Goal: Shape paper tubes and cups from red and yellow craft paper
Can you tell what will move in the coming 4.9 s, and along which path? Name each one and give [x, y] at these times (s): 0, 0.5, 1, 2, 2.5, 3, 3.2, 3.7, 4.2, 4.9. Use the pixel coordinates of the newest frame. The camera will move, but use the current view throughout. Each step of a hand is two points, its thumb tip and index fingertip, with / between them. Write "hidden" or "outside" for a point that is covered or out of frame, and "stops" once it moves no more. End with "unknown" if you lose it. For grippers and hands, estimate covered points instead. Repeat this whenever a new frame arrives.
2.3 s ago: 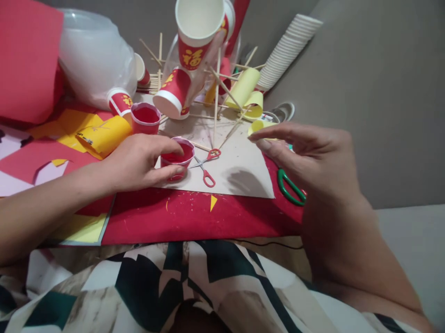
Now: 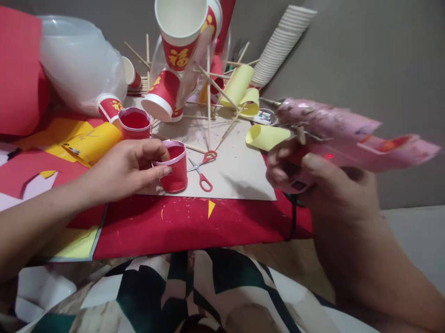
red paper cup with pink rim: [172, 166] [176, 155] [183, 171] [182, 171] [181, 172] [184, 177] [181, 178] [168, 165] [168, 166] [167, 170]
pink hot glue gun: [341, 135] [295, 137] [264, 138] [262, 152] [258, 161] [255, 169] [244, 183] [226, 196] [221, 192] [219, 191]
left hand: [172, 169]/[166, 172] [172, 169]/[173, 175] [161, 172]/[166, 179] [187, 192]/[181, 192] [163, 184]/[169, 187] [180, 174]/[174, 174] [175, 166]/[173, 165] [169, 160]/[170, 153] [169, 163]/[166, 157] [170, 165]/[167, 159]

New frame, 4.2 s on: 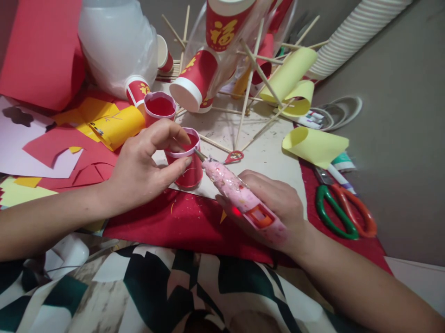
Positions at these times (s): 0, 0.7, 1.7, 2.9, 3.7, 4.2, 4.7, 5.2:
red paper cup with pink rim: [186, 159] [184, 163] [179, 163] [199, 185] stops
pink hot glue gun: [241, 198] [239, 197] [261, 188] hidden hidden hidden hidden hidden
left hand: [187, 157]/[186, 149] [188, 158]/[186, 152] [181, 151]/[173, 143] [187, 200]/[189, 213] [189, 201]/[187, 217] [190, 193]/[192, 200] [190, 195]/[193, 200] [192, 196]/[192, 206]
right hand: [221, 198]/[234, 205] [222, 196]/[241, 210] [239, 190]/[252, 199] [214, 201]/[206, 202] [212, 206]/[206, 207] [208, 205]/[200, 192] [203, 205]/[199, 199] [203, 204]/[207, 206]

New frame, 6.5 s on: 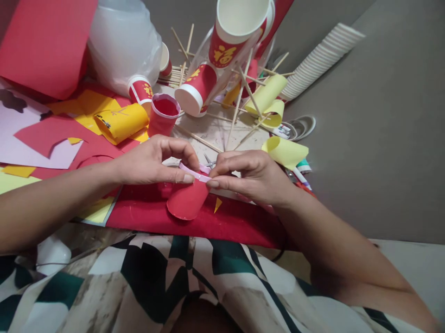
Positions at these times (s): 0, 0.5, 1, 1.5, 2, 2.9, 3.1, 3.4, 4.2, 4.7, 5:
red paper cup with pink rim: [189, 192] [197, 161] [192, 157] [186, 161] [187, 161] [188, 155] [189, 160] [194, 163] [203, 167] stops
left hand: [196, 181]/[196, 174] [200, 183]/[199, 132] [199, 179]/[196, 139] [195, 191]/[198, 137] [199, 187]/[198, 144] [197, 183]/[196, 133] [198, 189]/[201, 134] [198, 190]/[207, 121] [198, 180]/[197, 181] [197, 181]/[197, 181] [196, 181]/[195, 184]
right hand: [205, 185]/[207, 187] [210, 169]/[211, 175] [212, 156]/[210, 165] [192, 175]/[208, 185] [197, 169]/[198, 168] [211, 138]/[206, 137] [198, 147]/[198, 147] [205, 147]/[207, 156] [200, 151]/[191, 151] [203, 156]/[195, 152] [201, 150]/[197, 159]

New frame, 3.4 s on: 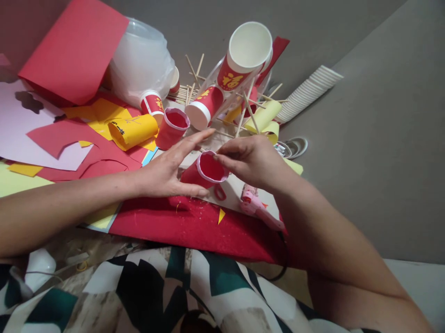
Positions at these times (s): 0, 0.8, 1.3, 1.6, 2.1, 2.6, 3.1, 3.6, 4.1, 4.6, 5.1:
red paper cup with pink rim: [205, 171] [213, 175] [213, 176] [214, 175] [206, 170] [202, 163] [97, 72] [78, 100] [98, 97] [128, 88] [128, 88]
large curled red paper sheet: [73, 53] [73, 53] [73, 53] [73, 53] [73, 53] [73, 53] [73, 53] [73, 53] [73, 53] [59, 28] [57, 27]
left hand: [208, 198]/[222, 133] [209, 188]/[207, 189] [207, 189]/[207, 190] [206, 189]/[205, 192] [205, 192]/[207, 128] [204, 187]/[212, 161] [133, 131]/[122, 94] [104, 125]/[84, 102] [109, 102]/[109, 100] [74, 73]/[66, 55] [134, 99]/[131, 86]
right hand: [215, 157]/[216, 166] [209, 160]/[200, 160] [213, 165]/[204, 161] [211, 160]/[206, 168] [208, 155]/[214, 162] [230, 118]/[219, 124] [227, 185]/[212, 182] [216, 212]/[200, 208] [210, 218]/[199, 215] stops

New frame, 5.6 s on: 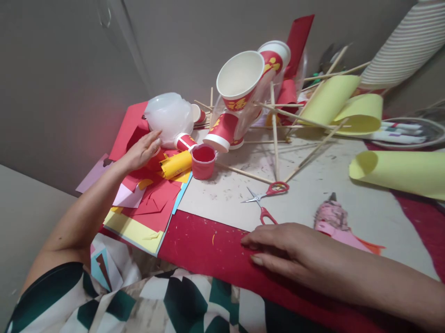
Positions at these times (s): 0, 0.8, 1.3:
red paper cup with pink rim: [204, 162] [202, 166] [133, 154]
left hand: [162, 141]/[163, 133] [205, 168]/[196, 171] [124, 156]/[121, 161]
right hand: [252, 254]/[240, 249] [250, 239]/[272, 258] [251, 235]/[265, 256]

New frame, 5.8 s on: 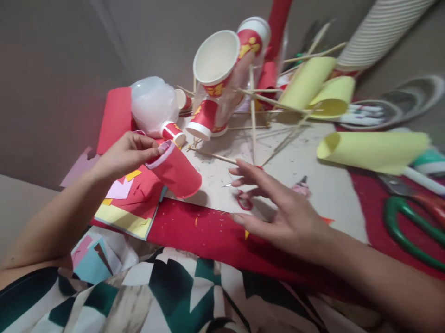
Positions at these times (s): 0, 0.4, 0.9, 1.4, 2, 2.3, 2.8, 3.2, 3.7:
red paper cup with pink rim: hidden [236, 188] [245, 183] [217, 178] [124, 155] [125, 157] [120, 158] stops
right hand: [233, 210]/[233, 164] [229, 213]/[246, 142] [232, 207]/[247, 144] [235, 213]/[253, 142] [230, 213]/[227, 167] [229, 215]/[220, 176] [230, 219]/[217, 189] [228, 223]/[217, 198] [229, 223]/[218, 202]

